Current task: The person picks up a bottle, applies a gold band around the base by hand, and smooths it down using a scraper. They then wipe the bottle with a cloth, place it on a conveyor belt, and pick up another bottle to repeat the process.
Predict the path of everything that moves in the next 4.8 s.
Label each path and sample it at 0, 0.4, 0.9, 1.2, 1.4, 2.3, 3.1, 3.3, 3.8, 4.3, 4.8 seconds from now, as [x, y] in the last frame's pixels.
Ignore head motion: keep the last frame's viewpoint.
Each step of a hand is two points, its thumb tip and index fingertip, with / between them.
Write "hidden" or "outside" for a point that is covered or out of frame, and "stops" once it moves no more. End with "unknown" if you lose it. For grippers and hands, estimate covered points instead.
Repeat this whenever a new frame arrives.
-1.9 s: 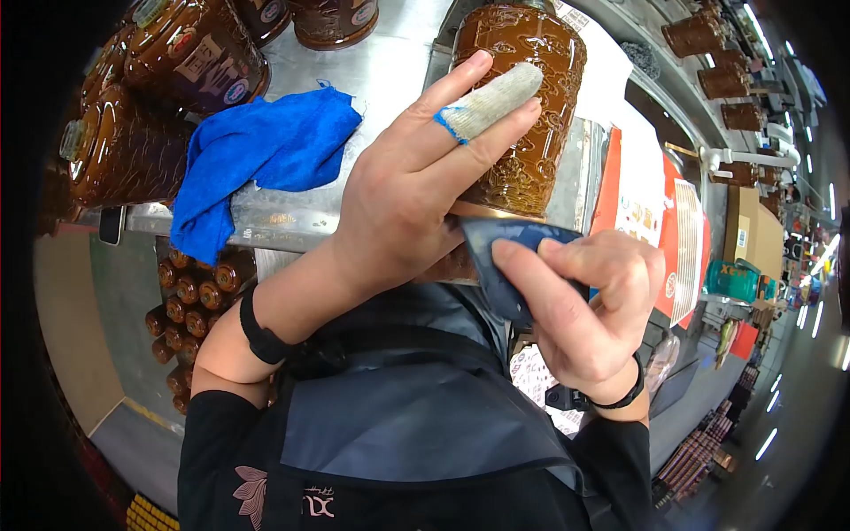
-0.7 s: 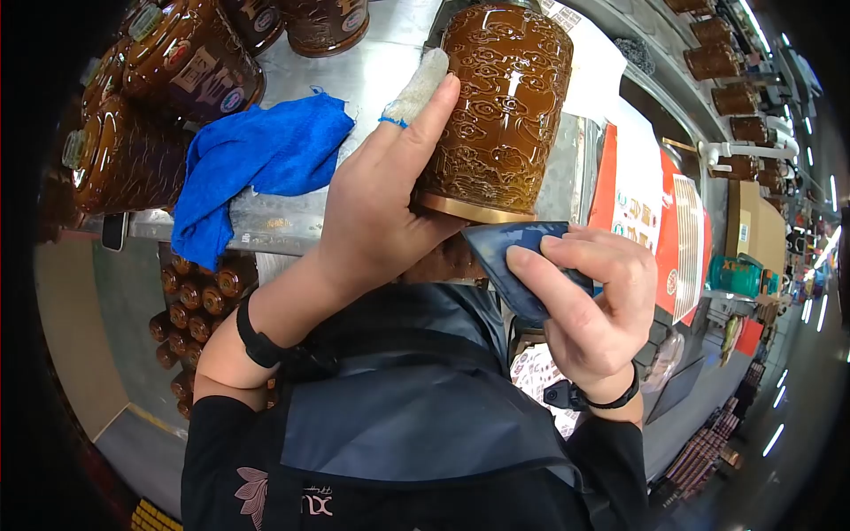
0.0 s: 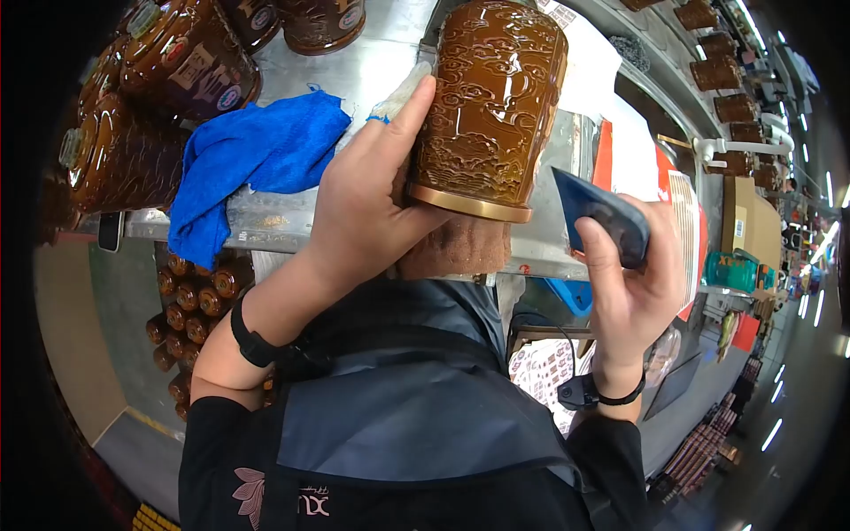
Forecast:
dark blue scraper: [602, 219] [563, 230] [558, 231] [593, 232] [552, 243] [557, 262] [504, 258] [539, 263] [528, 253] [525, 246] [517, 258]
left hand: [457, 201]/[435, 79] [470, 193]/[514, 102] [461, 184]/[482, 88] [447, 204]/[453, 95] [485, 203]/[518, 88] [474, 191]/[516, 106] [475, 191]/[514, 107] [458, 189]/[476, 89] [450, 188]/[462, 83] [493, 194]/[517, 117] [477, 193]/[504, 112]
right hand: [575, 223]/[606, 200] [539, 238]/[559, 212] [539, 237]/[552, 214] [581, 232]/[585, 220] [550, 244]/[553, 207] [553, 282]/[543, 254] [513, 297]/[493, 244] [542, 290]/[527, 253] [539, 279]/[520, 245] [523, 279]/[504, 226] [521, 299]/[500, 249]

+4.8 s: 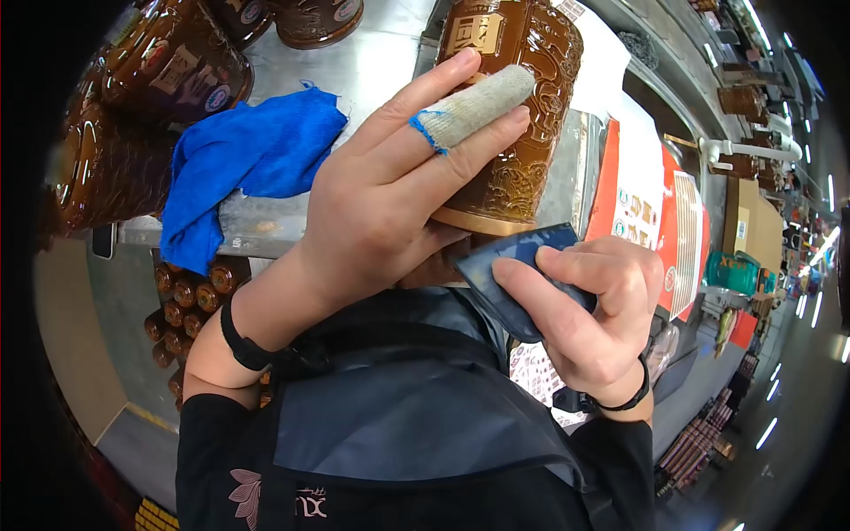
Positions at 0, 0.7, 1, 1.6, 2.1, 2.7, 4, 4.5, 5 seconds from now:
dark blue scraper: [523, 276] [542, 286] [532, 278] [524, 275] [513, 275] [513, 274] [534, 266] [539, 267] [609, 224]
left hand: [482, 204]/[515, 120] [450, 200]/[468, 102] [451, 198]/[468, 101] [483, 202]/[511, 114] [472, 187]/[503, 118] [470, 190]/[504, 123] [479, 200]/[508, 118] [485, 203]/[506, 116] [483, 205]/[501, 115]
right hand: [526, 315]/[507, 269] [542, 316]/[528, 272] [535, 308]/[520, 269] [525, 313]/[505, 264] [520, 308]/[494, 264] [520, 307]/[494, 261] [537, 302]/[526, 243] [539, 299]/[529, 251] [576, 231]/[602, 203]

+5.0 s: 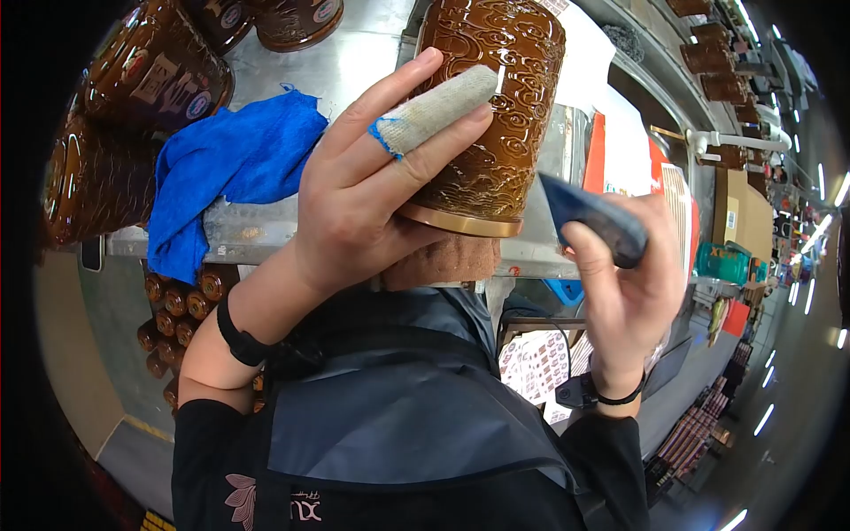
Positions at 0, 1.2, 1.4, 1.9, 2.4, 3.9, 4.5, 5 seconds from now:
dark blue scraper: [595, 219] [534, 266] [511, 272] [530, 293] [508, 281] hidden hidden [510, 284]
left hand: [466, 204]/[481, 112] [451, 201]/[463, 108] [445, 197]/[464, 110] [445, 201]/[460, 108] [450, 202]/[462, 107] [393, 243]/[441, 247] [378, 232]/[420, 239] [378, 244]/[429, 237]
right hand: [562, 228]/[588, 199] [526, 279]/[523, 232] [515, 292]/[494, 256] [515, 322]/[494, 283] [501, 312]/[472, 267] [497, 227]/[532, 219] [491, 226]/[528, 217] [490, 223]/[524, 219]

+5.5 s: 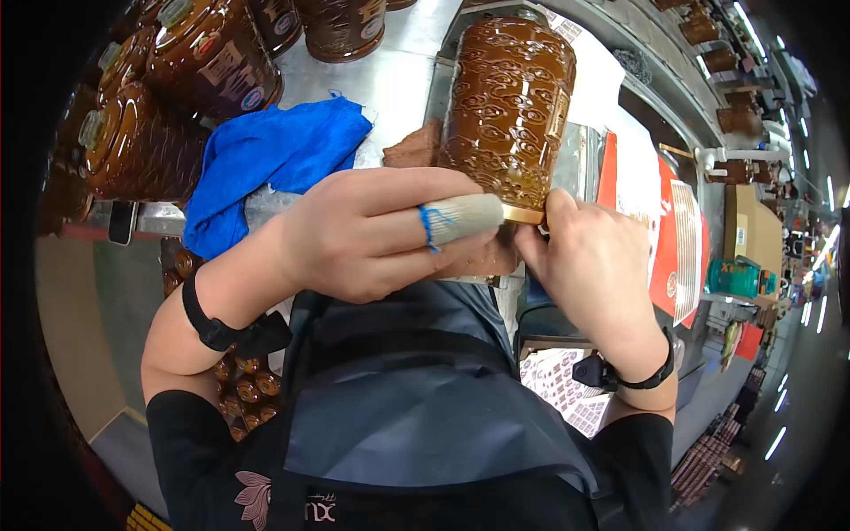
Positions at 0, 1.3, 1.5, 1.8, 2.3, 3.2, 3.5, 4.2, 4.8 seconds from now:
left hand: [421, 246]/[475, 230] [437, 235]/[472, 227] [437, 239]/[468, 226] [430, 239]/[462, 236] [420, 236]/[459, 227] [431, 227]/[465, 231] [452, 248]/[488, 256] [433, 243]/[467, 234] [448, 234]/[487, 230]
right hand: [521, 228]/[558, 231] [524, 233]/[555, 227] [527, 229]/[554, 226] [524, 231]/[551, 227] [522, 231]/[551, 221] [545, 224]/[551, 230] stops

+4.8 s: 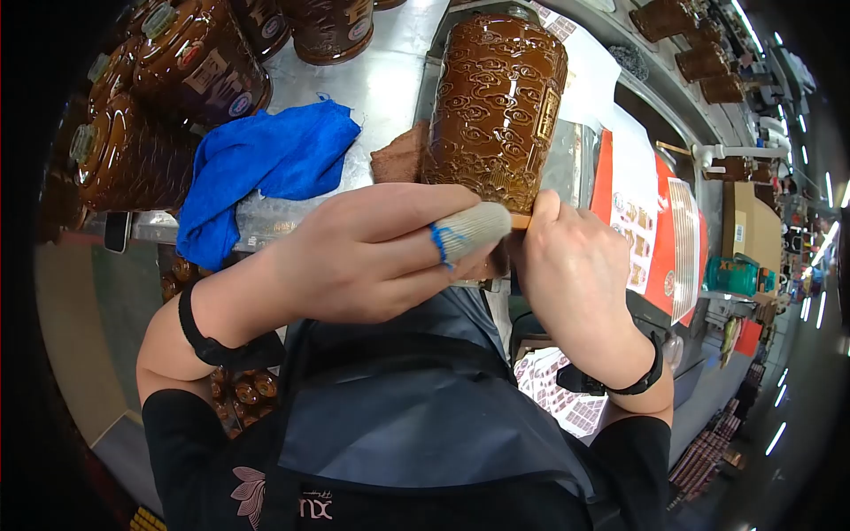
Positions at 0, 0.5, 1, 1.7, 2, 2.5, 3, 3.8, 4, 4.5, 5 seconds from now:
left hand: [436, 240]/[475, 236] [444, 246]/[491, 232] [430, 248]/[482, 233] [418, 260]/[473, 238] [436, 257]/[474, 243] [432, 259]/[464, 246] [435, 265]/[468, 245] [447, 272]/[470, 247] [425, 274]/[443, 250] [438, 262]/[471, 234] [444, 266]/[473, 243]

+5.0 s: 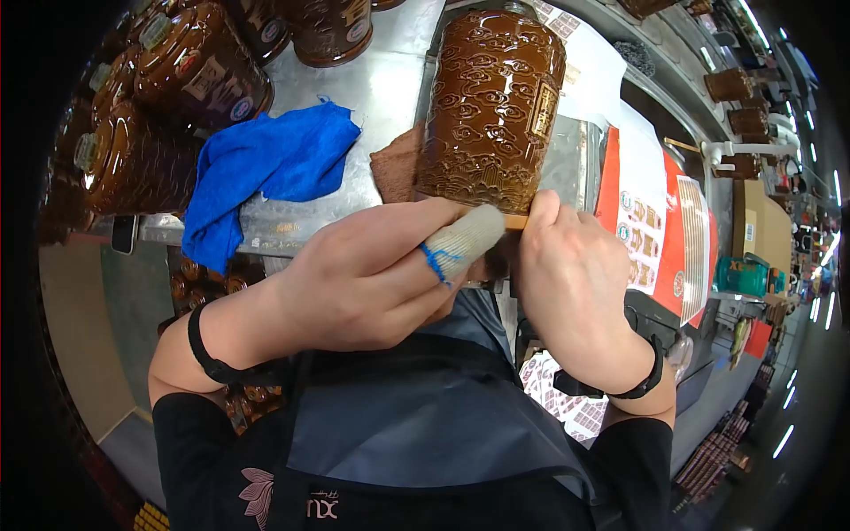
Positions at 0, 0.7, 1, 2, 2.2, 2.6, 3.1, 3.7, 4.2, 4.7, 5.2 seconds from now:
dark blue scraper: hidden hidden hidden [544, 265] [517, 263] [511, 259] [514, 279] [517, 265] [511, 255] [507, 269] [510, 257]
left hand: [440, 268]/[469, 244] [447, 271]/[474, 241] [441, 278]/[469, 245] [490, 219]/[511, 103] [483, 196]/[503, 106] [478, 189]/[499, 108] [479, 197]/[500, 110] [476, 194]/[502, 130] [471, 194]/[505, 139] [487, 196]/[502, 116] [458, 190]/[507, 139]
right hand: [540, 228]/[545, 236] [540, 228]/[544, 236] [538, 228]/[542, 235] [554, 293]/[548, 252] [522, 299]/[513, 257] [521, 293]/[513, 248] [525, 307]/[511, 270] [520, 297]/[505, 254] [520, 289]/[504, 235] [512, 296]/[494, 257] [514, 284]/[498, 239]

